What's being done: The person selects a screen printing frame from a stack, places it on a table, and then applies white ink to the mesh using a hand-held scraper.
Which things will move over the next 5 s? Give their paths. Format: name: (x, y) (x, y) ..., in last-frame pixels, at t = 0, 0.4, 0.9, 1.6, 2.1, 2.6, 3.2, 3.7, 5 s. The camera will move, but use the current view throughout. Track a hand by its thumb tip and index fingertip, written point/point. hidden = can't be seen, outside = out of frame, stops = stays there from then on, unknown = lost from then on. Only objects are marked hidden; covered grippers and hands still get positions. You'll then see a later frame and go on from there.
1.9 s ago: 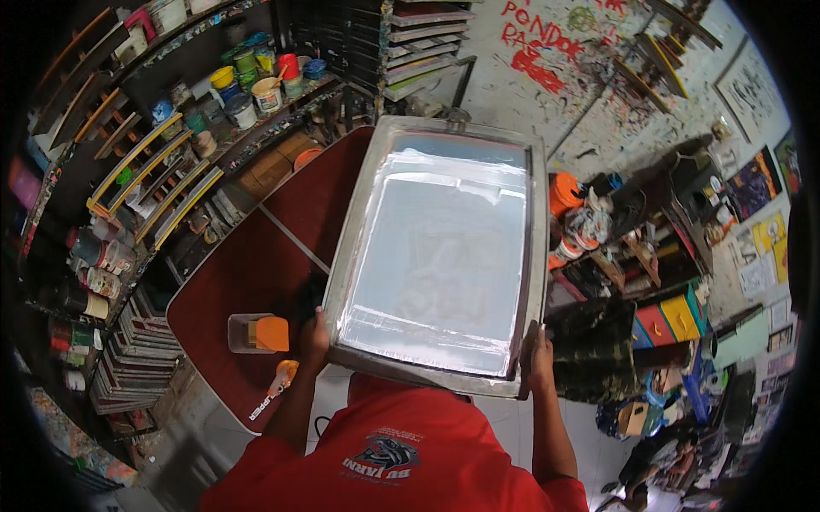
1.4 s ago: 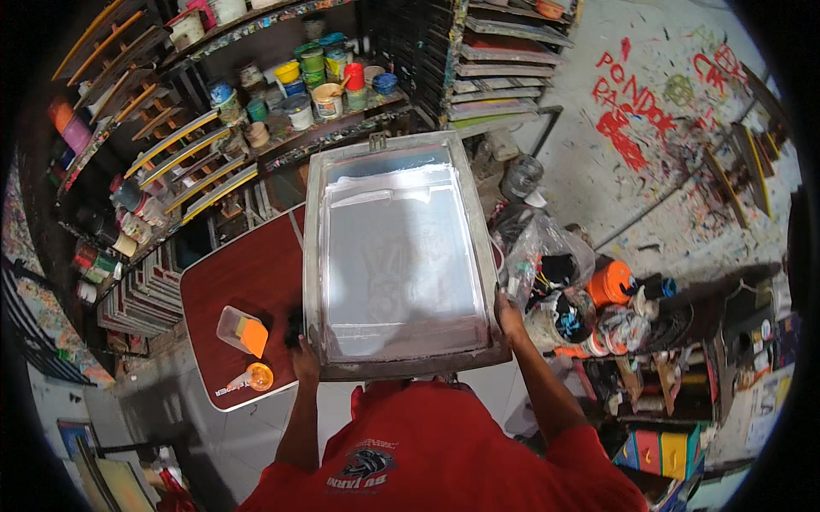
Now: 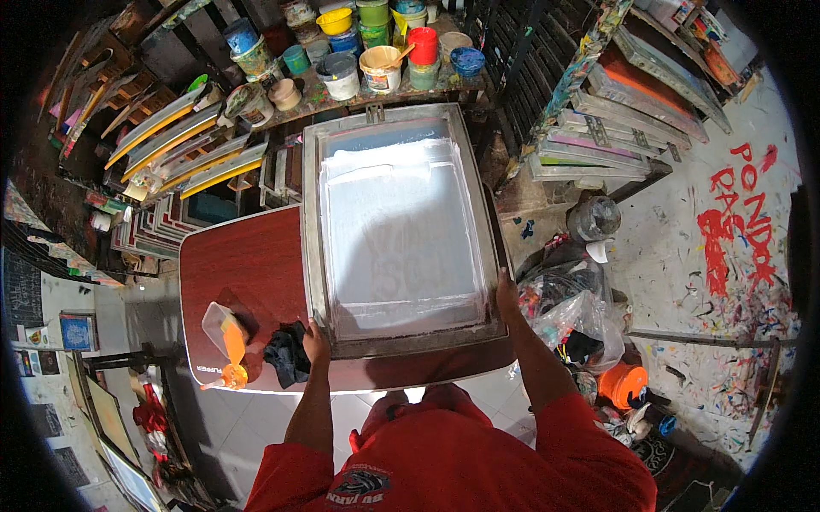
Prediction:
left hand: (311, 320)/(320, 330) (316, 316)/(325, 325) (331, 315)/(330, 316) (327, 416)/(326, 413) (327, 371)/(330, 375) (350, 401)/(349, 398) (389, 424)/(393, 424) (404, 414)/(405, 413) (249, 359)/(256, 355)
right hand: (503, 268)/(499, 279) (499, 269)/(499, 272) (502, 269)/(498, 271) (475, 354)/(484, 346) (470, 372)/(478, 363) (520, 377)/(521, 371) (536, 374)/(535, 372) (539, 379)/(539, 380) (514, 395)/(513, 393)

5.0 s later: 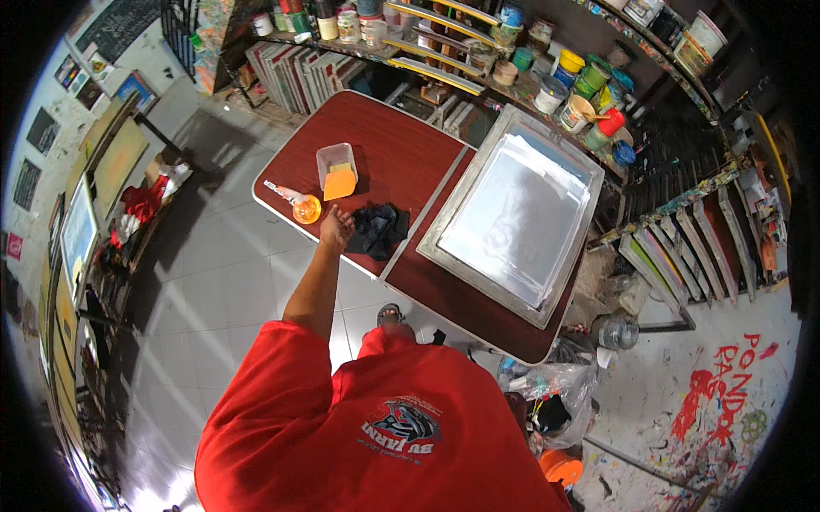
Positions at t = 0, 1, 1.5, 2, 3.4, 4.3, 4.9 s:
orange plastic scraper: (340, 184) (387, 211) (429, 234) (446, 256) (452, 256) (449, 231) (452, 226)
large black cloth: (377, 230) (377, 230) (377, 229) (385, 233) (347, 220) stops
left hand: (332, 207)/(337, 211) (378, 234)/(386, 234) (366, 250)/(365, 250) (375, 239)/(370, 233) (415, 230)/(418, 234) (433, 228)/(438, 234) (441, 235)/(445, 237)
right hand: (502, 399)/(502, 397) (461, 302)/(458, 297) (435, 253)/(434, 250) (454, 275)/(454, 271) (458, 274)/(458, 269) (458, 255)/(457, 249) (464, 249)/(467, 242)

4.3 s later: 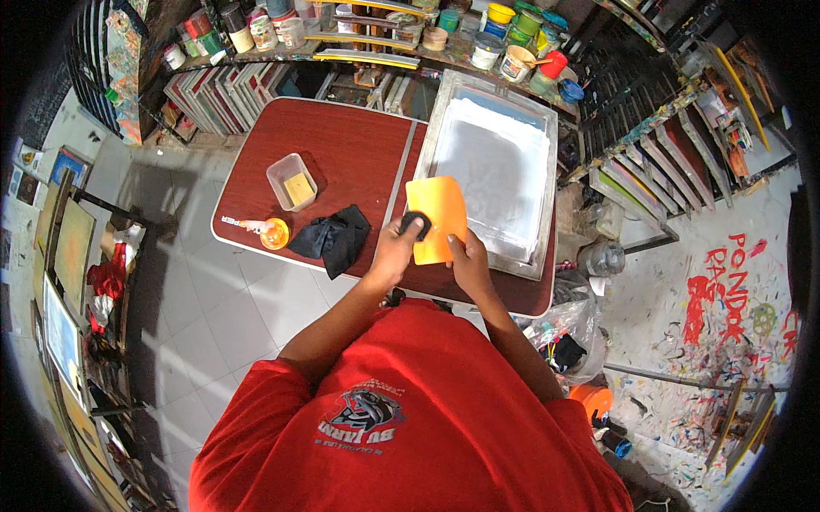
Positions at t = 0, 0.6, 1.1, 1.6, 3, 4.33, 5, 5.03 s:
orange plastic scraper: (437, 219) (440, 213) (435, 223) (434, 205) (442, 213) (429, 237) (455, 209) (451, 209)
small black rag: (415, 225) (423, 230) (396, 200) (414, 220) (393, 192) (396, 205) (409, 227) (405, 224)
left hand: (418, 219)/(424, 223) (429, 224)/(433, 225) (398, 192)/(407, 197) (419, 212)/(424, 210) (398, 177)/(408, 190) (410, 187)/(411, 205) (392, 199)/(403, 211) (388, 198)/(402, 210)
right hand: (451, 239)/(447, 234) (457, 233)/(456, 224) (453, 239)/(449, 233) (446, 224)/(440, 221) (456, 229)/(450, 225) (446, 252)/(446, 251) (473, 227)/(467, 221) (470, 226)/(464, 221)

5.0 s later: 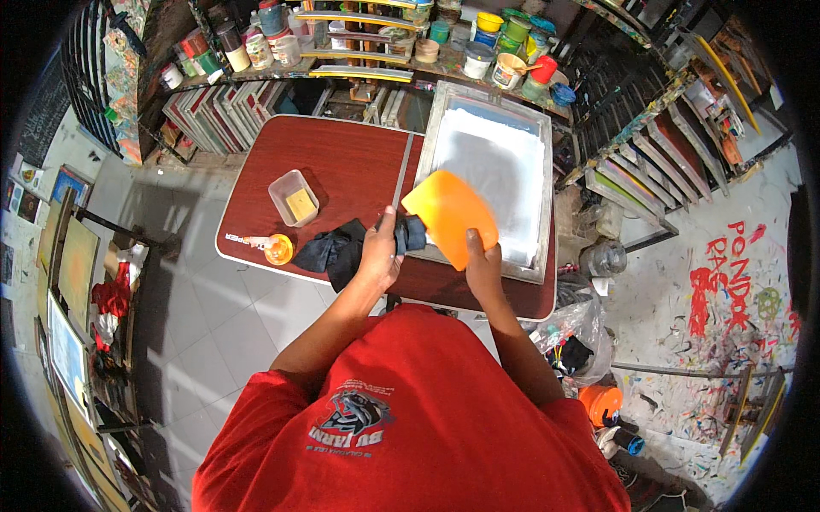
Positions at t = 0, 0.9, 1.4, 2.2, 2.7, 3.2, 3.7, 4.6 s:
orange plastic scraper: (451, 218) (420, 188) (383, 188) (403, 205) (414, 210) (405, 228) (368, 230) (363, 288)
small black rag: (407, 234) (421, 229) (432, 241) (457, 202) (401, 217) (421, 184) (385, 199) (403, 250)
left hand: (390, 209)/(403, 220) (426, 220)/(433, 217) (369, 195)/(387, 189) (395, 210)/(409, 203) (408, 233)/(417, 226) (396, 220)/(406, 220) (366, 217)/(394, 221) (343, 266)/(382, 266)
right hand: (471, 232)/(464, 228) (425, 238)/(426, 227) (431, 241)/(434, 234) (458, 203)/(461, 199) (403, 228)/(392, 211) (421, 185)/(406, 180) (399, 214)/(389, 193) (411, 253)/(412, 245)

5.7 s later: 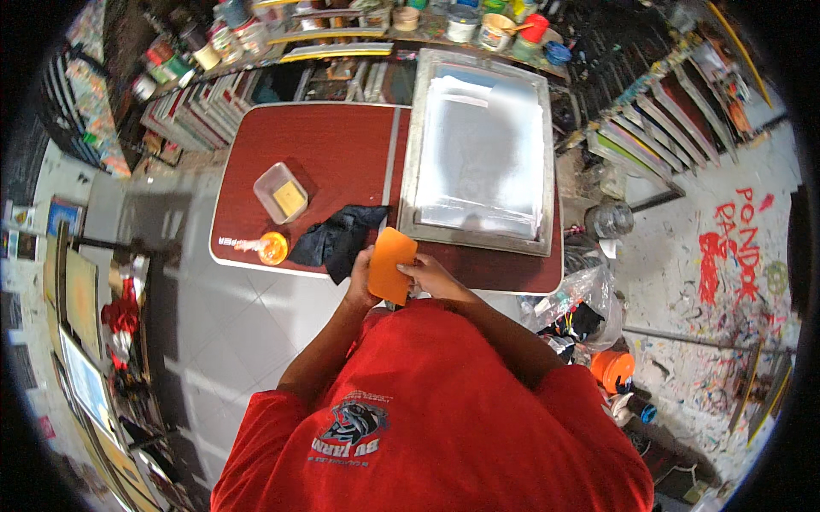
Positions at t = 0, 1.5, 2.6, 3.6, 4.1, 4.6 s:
orange plastic scraper: (392, 265) (511, 268) (516, 261) (582, 269) (569, 281) (577, 257)
small black rag: (368, 216) (355, 190) stops
left hand: (371, 247)/(395, 244) (386, 215)/(380, 199) (508, 277)/(508, 275) (523, 22)/(519, 21) outside outside
right hand: (400, 266)/(397, 265) (518, 283)/(517, 268) (521, 276)/(521, 266) (587, 282)/(581, 274) (574, 289)/(569, 287) (582, 260)/(578, 261)

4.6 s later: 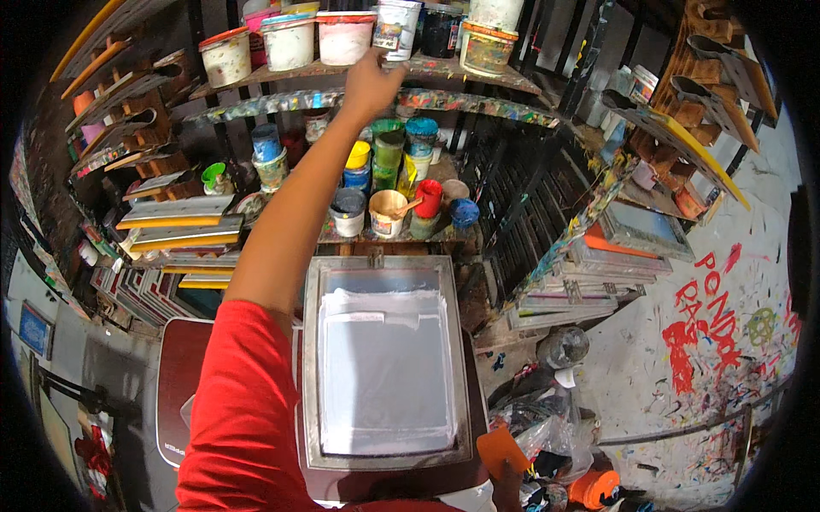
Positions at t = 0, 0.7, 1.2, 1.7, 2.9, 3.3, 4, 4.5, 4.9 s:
orange plastic scraper: (502, 452) (520, 463) (515, 454) (526, 466) (465, 432) (462, 432) (460, 430) (434, 433) (410, 432)
white ink tub: (396, 28) (401, 36) (404, 38) (407, 42) (270, 511) outside outside outside outside
left hand: (404, 65)/(382, 57) (403, 48)/(376, 43) (400, 46)/(379, 36) (408, 42)/(381, 29) outside outside outside outside outside
right hand: (507, 457)/(507, 452) (517, 422)/(517, 422) (514, 413)/(515, 414) (511, 429)/(512, 429) (470, 435)/(476, 431) (465, 437)/(471, 432) (469, 431)/(475, 429) (445, 434)/(447, 428) (422, 434)/(423, 426)

